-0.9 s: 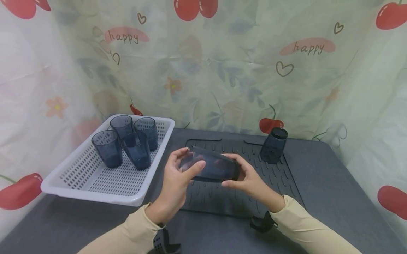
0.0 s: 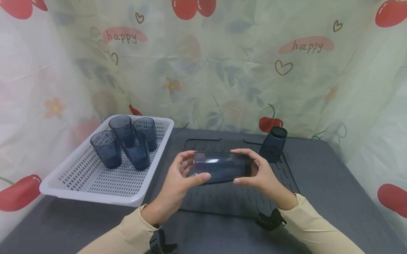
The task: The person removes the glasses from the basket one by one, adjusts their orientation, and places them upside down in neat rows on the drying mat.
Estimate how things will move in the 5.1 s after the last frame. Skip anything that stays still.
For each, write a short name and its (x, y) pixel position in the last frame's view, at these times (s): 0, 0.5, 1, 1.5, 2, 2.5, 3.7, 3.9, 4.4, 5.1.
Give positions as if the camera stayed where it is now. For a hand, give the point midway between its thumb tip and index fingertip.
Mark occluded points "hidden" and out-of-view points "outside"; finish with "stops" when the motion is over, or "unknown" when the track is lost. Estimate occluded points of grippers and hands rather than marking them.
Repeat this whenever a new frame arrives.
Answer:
dark blue translucent glass: (221, 167) (225, 169) (232, 170) (234, 168) (233, 166) (235, 155) (242, 135) (242, 133) (242, 135) (239, 141)
left hand: (202, 161) (209, 170) (211, 175) (207, 195) (211, 218) (213, 220) stops
right hand: (230, 164) (236, 159) (240, 153) (239, 153) (236, 151) (238, 140) (243, 122) (243, 121) (242, 124) (239, 130)

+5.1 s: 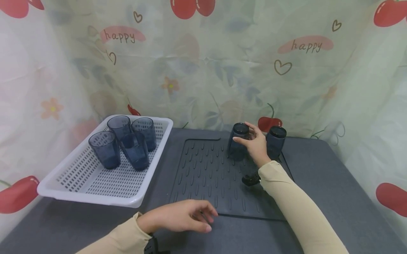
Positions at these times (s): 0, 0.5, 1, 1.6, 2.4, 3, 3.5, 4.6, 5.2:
left hand: (213, 219) (213, 219) (214, 219) (214, 217) (205, 188) (178, 149) (153, 125) (109, 112) (103, 118)

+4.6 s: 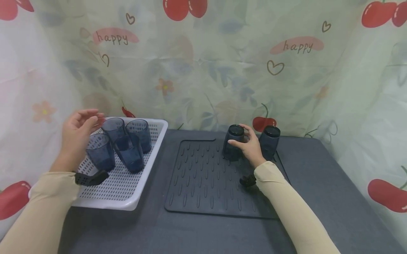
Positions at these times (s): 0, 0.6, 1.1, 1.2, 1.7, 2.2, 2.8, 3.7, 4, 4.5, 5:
left hand: (103, 114) (96, 120) (103, 126) (104, 127) (104, 130) (106, 133) (106, 136) (106, 139) stops

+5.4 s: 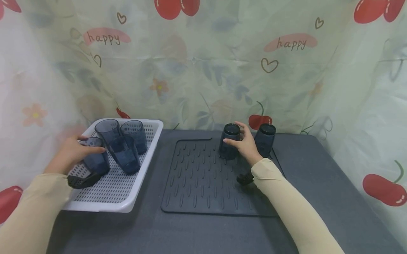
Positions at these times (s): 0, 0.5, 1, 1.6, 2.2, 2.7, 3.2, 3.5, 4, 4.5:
dark blue translucent glass: (95, 156) (89, 158) (81, 150) (73, 137) (96, 130) (133, 136) (167, 148) (183, 156) (192, 160) (194, 163)
left hand: (99, 143) (93, 143) (85, 135) (76, 123) (92, 121) (122, 128) (153, 143) (170, 151) (180, 155) (182, 157)
right hand: (229, 130) (230, 128) (232, 126) (238, 122) (238, 119) (231, 122) (221, 130) (215, 137) (210, 151) (207, 157)

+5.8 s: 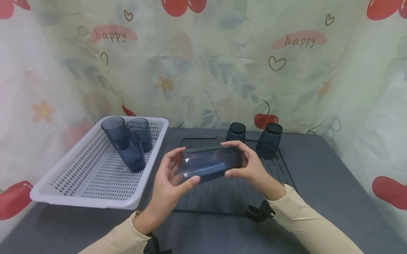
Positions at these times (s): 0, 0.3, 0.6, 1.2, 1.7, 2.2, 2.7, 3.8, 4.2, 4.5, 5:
dark blue translucent glass: (209, 163) (210, 163) (213, 163) (221, 166) (224, 165) (222, 162) (214, 151) (205, 139) (206, 136) (207, 138) (207, 141)
left hand: (193, 160) (197, 165) (202, 168) (199, 173) (206, 201) (206, 214) stops
right hand: (221, 156) (226, 149) (227, 146) (228, 147) (230, 147) (228, 144) (217, 139) (206, 128) (207, 126) (207, 128) (207, 130)

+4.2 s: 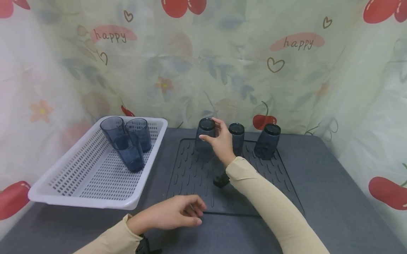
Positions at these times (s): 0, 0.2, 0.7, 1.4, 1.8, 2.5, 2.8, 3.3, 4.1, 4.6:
left hand: (204, 212) (203, 213) (203, 212) (203, 213) (203, 212) (197, 186) (175, 145) (137, 117) (125, 122) (128, 127)

